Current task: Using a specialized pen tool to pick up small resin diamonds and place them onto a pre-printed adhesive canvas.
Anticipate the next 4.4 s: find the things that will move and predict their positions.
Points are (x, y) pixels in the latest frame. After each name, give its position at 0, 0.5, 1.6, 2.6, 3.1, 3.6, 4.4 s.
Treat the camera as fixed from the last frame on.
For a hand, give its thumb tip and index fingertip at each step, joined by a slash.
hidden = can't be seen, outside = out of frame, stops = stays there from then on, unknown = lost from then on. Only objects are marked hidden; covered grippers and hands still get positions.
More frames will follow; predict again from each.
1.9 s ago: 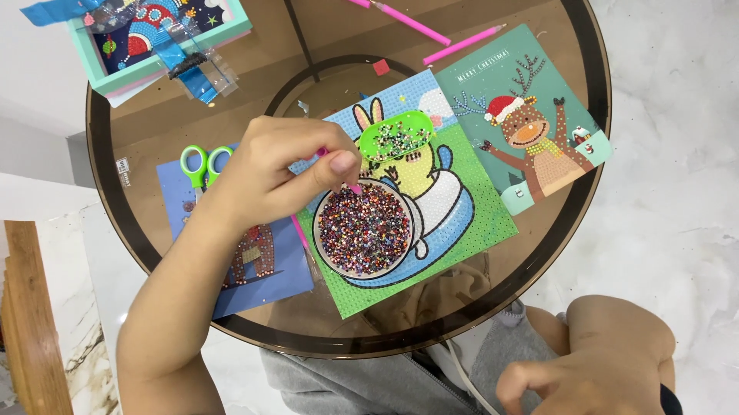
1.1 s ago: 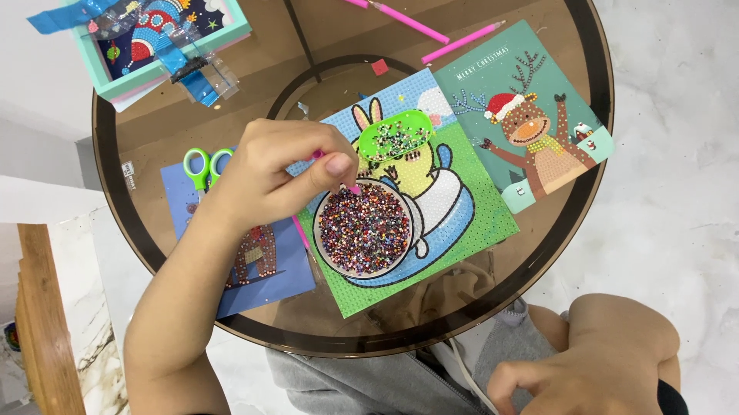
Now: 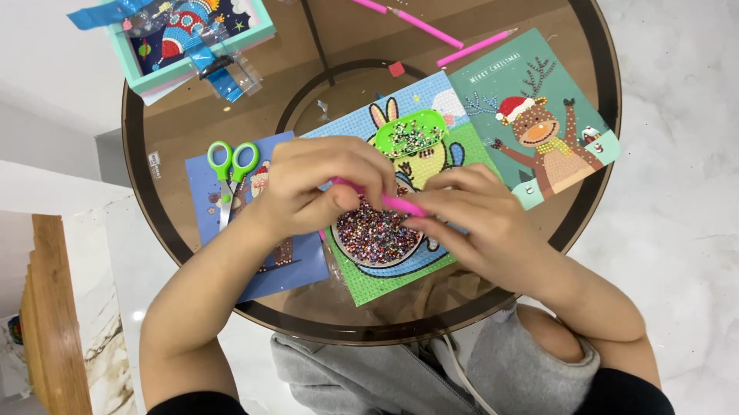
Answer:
pink diamond painting pen: (379, 197) (424, 191) (408, 221) (410, 247) (383, 235) (356, 223) hidden
left hand: (349, 198)/(377, 200) (360, 118)/(372, 128) (376, 175)/(366, 174) (372, 172)/(374, 170) (375, 172)/(364, 176) stops
right hand: (411, 225)/(403, 202) (450, 210)/(449, 193) (429, 258)/(410, 239) (429, 286)/(409, 268) (350, 247)/(337, 228) (362, 235)/(354, 222) (383, 202)/(401, 206)

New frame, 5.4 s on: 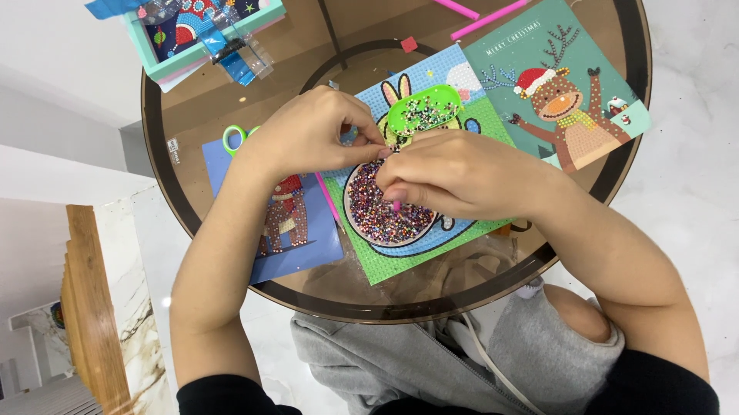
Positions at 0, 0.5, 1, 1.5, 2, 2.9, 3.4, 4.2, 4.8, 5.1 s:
pink diamond painting pen: (397, 203) (399, 205) (397, 184) (400, 159) (410, 151) hidden hidden (418, 159) (424, 162) (425, 159)
left hand: (380, 152)/(378, 155) (387, 153)/(378, 156) (385, 156)/(379, 156) (389, 172)/(382, 155) (395, 170)/(382, 156) (374, 158)/(381, 160) (383, 171)/(383, 171) (387, 177)/(389, 170) (392, 179)/(390, 167) (393, 179)/(392, 169)
right hand: (393, 197)/(390, 194) (390, 225)/(394, 217) (386, 204)/(390, 197) (387, 175)/(394, 165) (393, 166)/(395, 156) (386, 163)/(409, 164) (388, 188)/(381, 180) (402, 152)/(405, 157) (413, 140)/(410, 150) (412, 138)/(408, 148)

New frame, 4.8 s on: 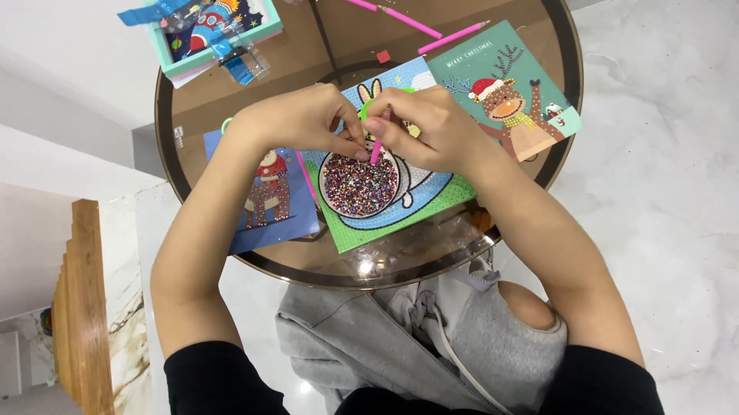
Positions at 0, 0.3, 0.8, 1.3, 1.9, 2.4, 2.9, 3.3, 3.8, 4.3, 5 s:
pink diamond painting pen: (380, 138) (380, 135) (381, 126) (381, 130) (380, 137) (384, 135) (371, 150) (366, 151) (371, 164) (368, 170) (350, 168)
left hand: (361, 160)/(361, 152) (361, 159)/(361, 152) (363, 167)/(354, 166) (363, 171)/(350, 171) (367, 179)/(360, 177) (335, 110)/(319, 126) (371, 89)/(353, 100) (379, 94)/(348, 111) (391, 125)/(359, 130) (372, 150)/(359, 141) (369, 148)/(359, 143)
right hand: (370, 118)/(370, 129) (369, 116)/(367, 126) (371, 113)/(372, 119) (375, 116)/(376, 122) (377, 119)/(378, 126) (383, 120)/(384, 127) (364, 158)/(361, 148) (358, 160)/(353, 150) (361, 164)/(369, 162) (358, 173)/(363, 172) (353, 176)/(350, 174)

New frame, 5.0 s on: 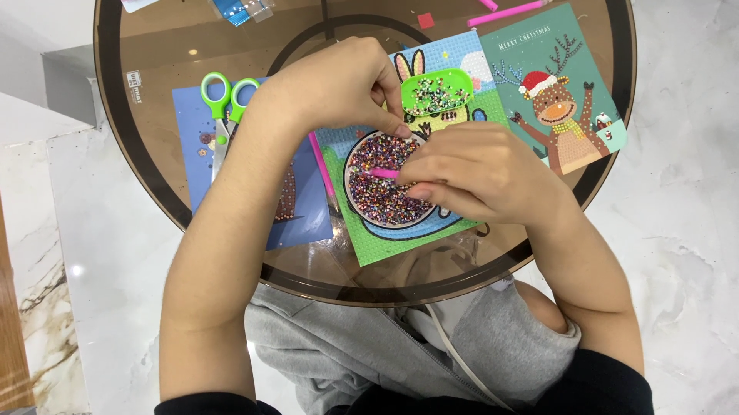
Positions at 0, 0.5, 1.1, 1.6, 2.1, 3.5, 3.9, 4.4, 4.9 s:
pink diamond painting pen: (406, 175) (428, 191) (416, 176) (428, 172) (430, 169) (420, 169) (421, 161) (421, 171) (426, 169)
right hand: (413, 189)/(402, 182) (422, 188)/(428, 189) (419, 187)/(412, 177) (423, 178)/(422, 176) (423, 172)/(422, 170) (422, 178)/(415, 171) (420, 172)/(417, 165) (419, 183)/(411, 173) (423, 180)/(421, 170)

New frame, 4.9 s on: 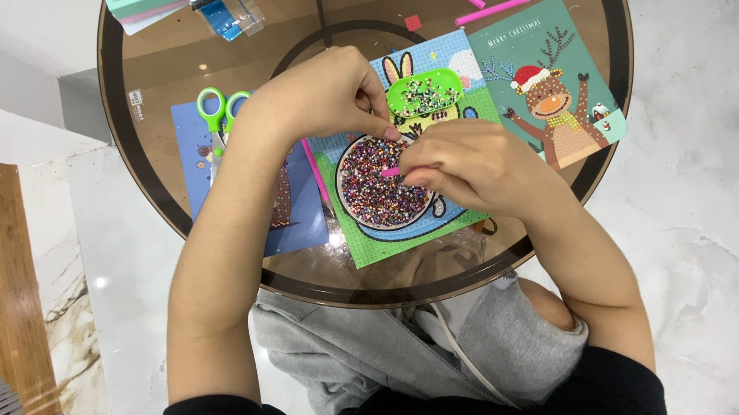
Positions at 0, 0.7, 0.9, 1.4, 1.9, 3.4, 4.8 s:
pink diamond painting pen: (411, 169) (426, 135) (427, 139) (421, 151) (431, 145) (452, 165) (429, 163)
left hand: (395, 140)/(376, 136) (374, 150)/(380, 128) (377, 158)/(384, 126) (382, 168)/(391, 126) (389, 167)/(395, 123) (402, 150)/(369, 163) (380, 185)/(393, 173)
right hand: (408, 181)/(407, 170) (422, 126)/(421, 131) (419, 137)/(415, 140) (413, 150)/(414, 149) (441, 138)/(428, 137) (466, 145)/(453, 157) (411, 159)/(420, 158)

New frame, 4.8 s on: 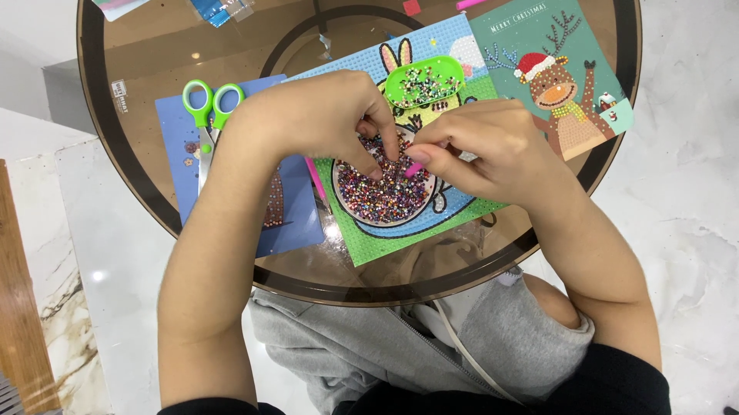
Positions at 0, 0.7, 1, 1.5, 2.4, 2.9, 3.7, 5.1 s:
pink diamond painting pen: (430, 158) (447, 135) (445, 130) (427, 154) (457, 164) (512, 206) (475, 213) (431, 187)
left hand: (378, 180)/(392, 167) (375, 164)/(386, 165) (375, 162)/(386, 165) (371, 160)/(383, 165) (393, 157)/(383, 162) (396, 144)/(376, 162) (382, 154)/(387, 161) (394, 113)/(376, 115)
right hand: (411, 154)/(420, 153) (458, 107)/(448, 125) (464, 96)/(454, 117) (451, 175)/(463, 154) (488, 176)/(489, 164) (489, 204)/(491, 192) (451, 208)/(454, 197) (425, 189)/(412, 168)

